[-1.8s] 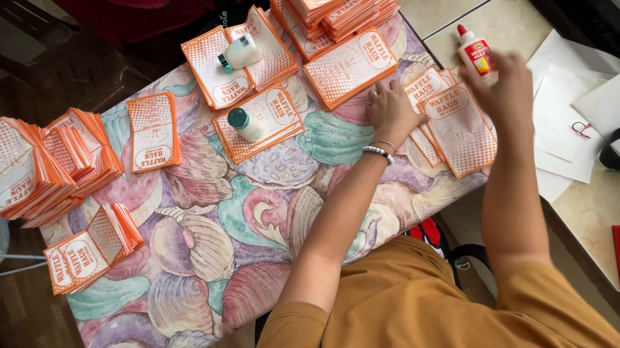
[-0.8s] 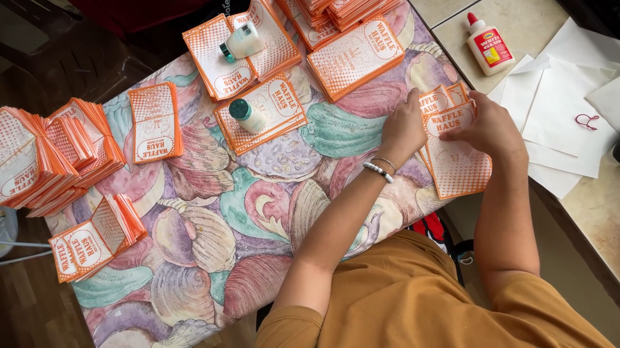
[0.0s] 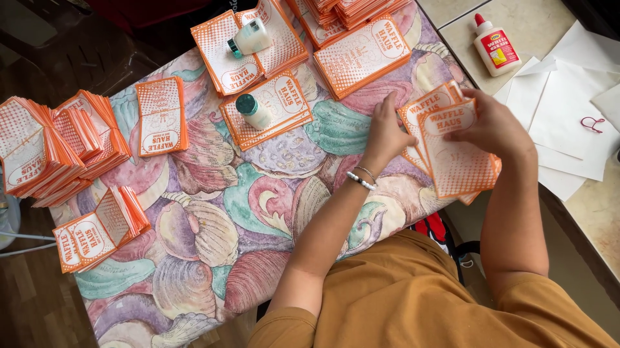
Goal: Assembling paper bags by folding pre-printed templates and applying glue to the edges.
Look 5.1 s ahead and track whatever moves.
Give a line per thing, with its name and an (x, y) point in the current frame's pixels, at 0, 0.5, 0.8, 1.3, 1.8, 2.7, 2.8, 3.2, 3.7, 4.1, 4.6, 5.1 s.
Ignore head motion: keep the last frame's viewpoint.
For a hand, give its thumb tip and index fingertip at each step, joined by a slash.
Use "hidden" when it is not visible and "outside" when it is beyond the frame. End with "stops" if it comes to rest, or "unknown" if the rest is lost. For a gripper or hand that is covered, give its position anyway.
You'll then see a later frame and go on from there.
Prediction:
small bunch of orange paper bags: (452, 142) (459, 103) (434, 82) (440, 89) (437, 93) (424, 86) (420, 92) (422, 110) (422, 112) (422, 112) (422, 112) (421, 106)
left hand: (419, 143)/(395, 92) (402, 95)/(378, 70) (412, 98)/(408, 64) (414, 109)/(408, 86) (419, 107)/(411, 85) (403, 87)/(402, 103) (401, 91)/(400, 109) (327, 121)/(321, 112) (269, 113)/(246, 112) (262, 117)/(246, 114) (263, 119)/(245, 121) (263, 120)/(244, 121)
right hand: (449, 140)/(462, 93) (460, 107)/(463, 70) (439, 92)/(468, 35) (442, 107)/(468, 64) (431, 108)/(434, 86) (431, 108)/(432, 79) (434, 113)/(433, 86) (445, 122)/(446, 87) (289, 95)/(304, 88) (292, 99)/(305, 100) (395, 142)/(459, 83) (411, 135)/(462, 78)

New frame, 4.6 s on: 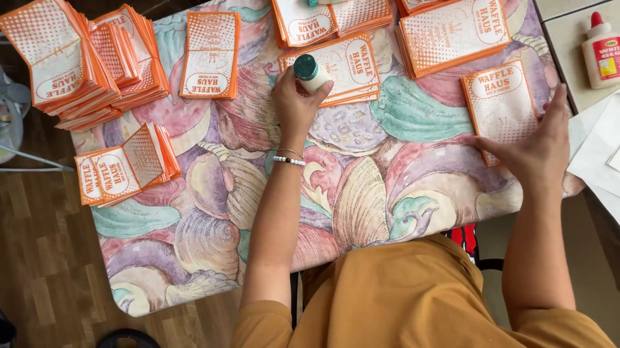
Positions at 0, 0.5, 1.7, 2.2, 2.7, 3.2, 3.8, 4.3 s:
small bunch of orange paper bags: (503, 109) (505, 104) (519, 73) (497, 44) (481, 79) (463, 31) hidden hidden
thick stack of orange paper bags: (453, 35) (453, 35) (453, 35) (453, 35) (453, 35) (453, 35) (494, 21) (493, 27)
left hand: (332, 82)/(311, 81) (331, 83)/(310, 80) (465, 126)/(436, 83) (450, 70)/(432, 60) (446, 85)/(429, 59) (441, 29)/(396, 20) (452, 39)/(458, 16) (451, 23)/(454, 26)
right hand: (470, 138)/(568, 87) (483, 134)/(571, 82) (504, 90)/(523, 74) (505, 77)/(534, 51) (517, 76)/(547, 27) (488, 3)/(501, 3) (507, 33)/outside (505, 39)/outside

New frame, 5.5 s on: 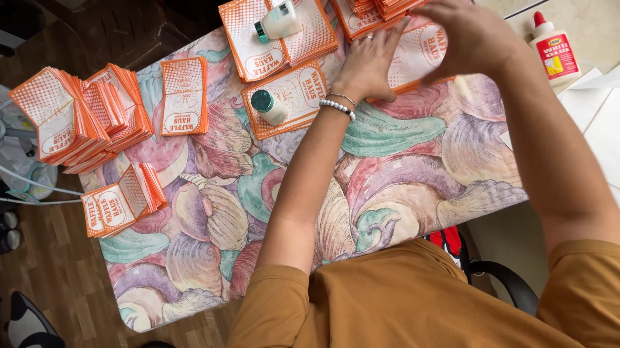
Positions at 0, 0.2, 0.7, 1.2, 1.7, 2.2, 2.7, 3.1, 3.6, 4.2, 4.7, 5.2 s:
small white bottle with green cap: (268, 107) (268, 107) (268, 107) (268, 107) (268, 107) (268, 107) (269, 105) (264, 111) (233, 112) (239, 106) (239, 107) (267, 91)
Waffle Haus bag template: (291, 99) (291, 99) (291, 99) (291, 99) (291, 99) (291, 99) (291, 99) (289, 99) (304, 94) (296, 95) (295, 105) (361, 134)
left hand: (390, 98)/(403, 20) (387, 97)/(402, 27) (389, 91)/(399, 42) (390, 94)/(396, 53) (383, 91)/(384, 82) (357, 111)/(334, 93) (293, 111)/(261, 101) (287, 111)/(257, 102) (254, 104)/(240, 104) (253, 96)/(250, 100) (257, 100)/(248, 101) (281, 99)/(240, 85)
right hand: (422, 98)/(406, 14) (426, 98)/(401, 9) (419, 87)/(396, 14) (426, 78)/(419, 62) (434, 73)/(421, 66) (400, 88)/(409, 69) (300, 100)/(331, 63) (306, 94)/(317, 92) (331, 97)/(333, 80) (315, 95)/(331, 71) (316, 101)/(323, 88) (378, 130)/(385, 128)

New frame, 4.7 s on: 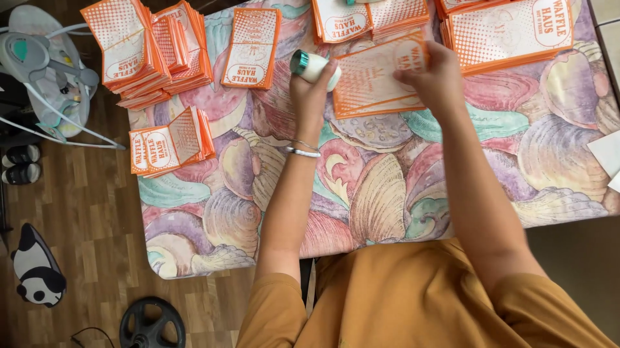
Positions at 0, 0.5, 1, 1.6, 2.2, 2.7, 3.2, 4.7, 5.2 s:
small white bottle with green cap: (315, 70) (349, 57) stops
Waffle Haus bag template: (379, 75) (442, 119) (461, 117) (393, 152) (406, 151) (409, 158) (438, 153) (481, 146) (514, 141)
Waffle Haus bag template: hidden hidden hidden (340, 164) (321, 173) (305, 172) stops
Waffle Haus bag template: hidden hidden hidden hidden hidden (359, 159) (359, 166) (342, 169) (342, 169)
Waffle Haus bag template: hidden hidden hidden hidden hidden hidden (401, 156) (401, 156) (449, 146)
left hand: (336, 65)/(323, 65) (363, 68)/(321, 46) (432, 119)/(428, 121) (332, 170)/(322, 159) (329, 202)/(325, 172) (372, 199)/(382, 174) (348, 205)/(357, 176) (381, 207)/(395, 187) (473, 211)/(490, 191)
right hand: (397, 77)/(409, 64) (457, 118)/(466, 118) (468, 126)/(486, 108) (400, 160)/(400, 146) (420, 158)/(431, 163) (421, 159)/(433, 170) (442, 158)/(447, 153) (495, 154)/(507, 160) (538, 171)/(565, 162)

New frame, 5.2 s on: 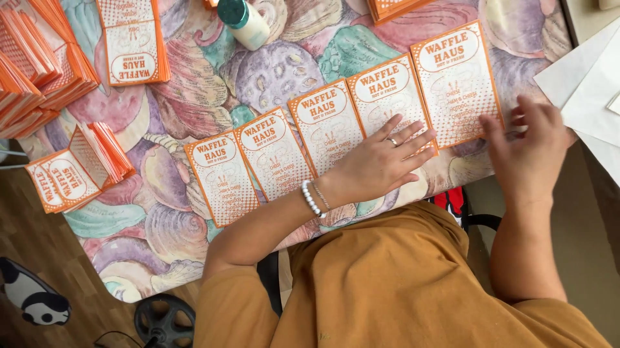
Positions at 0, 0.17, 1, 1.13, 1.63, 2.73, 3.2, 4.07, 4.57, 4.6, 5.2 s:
white glue bottle with red cap: hidden hidden hidden hidden hidden hidden hidden hidden (607, 126) (541, 129) (542, 156)
Waffle Haus bag template: (456, 84) (456, 84) (458, 80) (444, 81) (432, 93) (440, 74) (454, 78) (454, 78) (454, 78) (454, 78) (475, 80)
left hand: (419, 177)/(433, 153) (426, 181)/(439, 148) (458, 133)/(443, 105) (459, 111)/(449, 110) (445, 121)/(435, 118) (422, 126)/(446, 115) (406, 122)/(423, 131) (413, 130)/(441, 114) (417, 117)/(432, 113) (413, 120)/(427, 118) (430, 135)/(436, 112)
right hand: (484, 118)/(511, 103) (480, 124)/(505, 106) (496, 126)/(515, 132) (459, 144)/(477, 149) (444, 159)/(502, 112) (490, 57)/(533, 56) outside unknown

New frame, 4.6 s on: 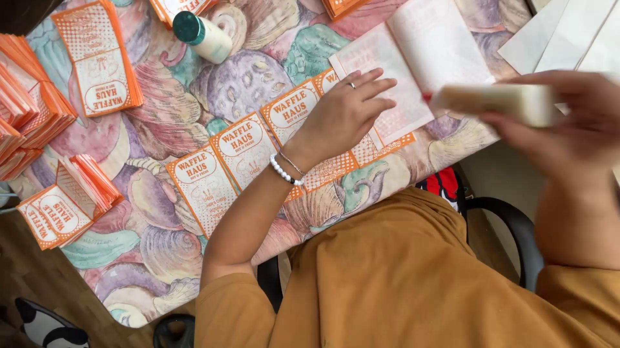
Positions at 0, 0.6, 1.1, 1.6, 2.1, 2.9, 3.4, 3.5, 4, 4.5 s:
white glue bottle with red cap: (499, 102) (509, 129) (480, 144) (459, 135) (478, 126) (471, 132) (482, 127) (480, 127) (505, 119) (479, 129)
Waffle Haus bag template: (411, 66) (426, 64) (420, 86) stops
left hand: (378, 111)/(392, 107) (400, 123)/(402, 100) (400, 129)/(404, 104) stops
right hand: (474, 101)/(523, 59) (474, 128)/(511, 112) (457, 136)/(492, 124) (433, 126)/(458, 121) (457, 116)/(488, 110) (453, 126)/(502, 123) (465, 117)/(504, 111) (463, 118)/(506, 115) (488, 111)/(535, 106) (458, 118)/(496, 109)

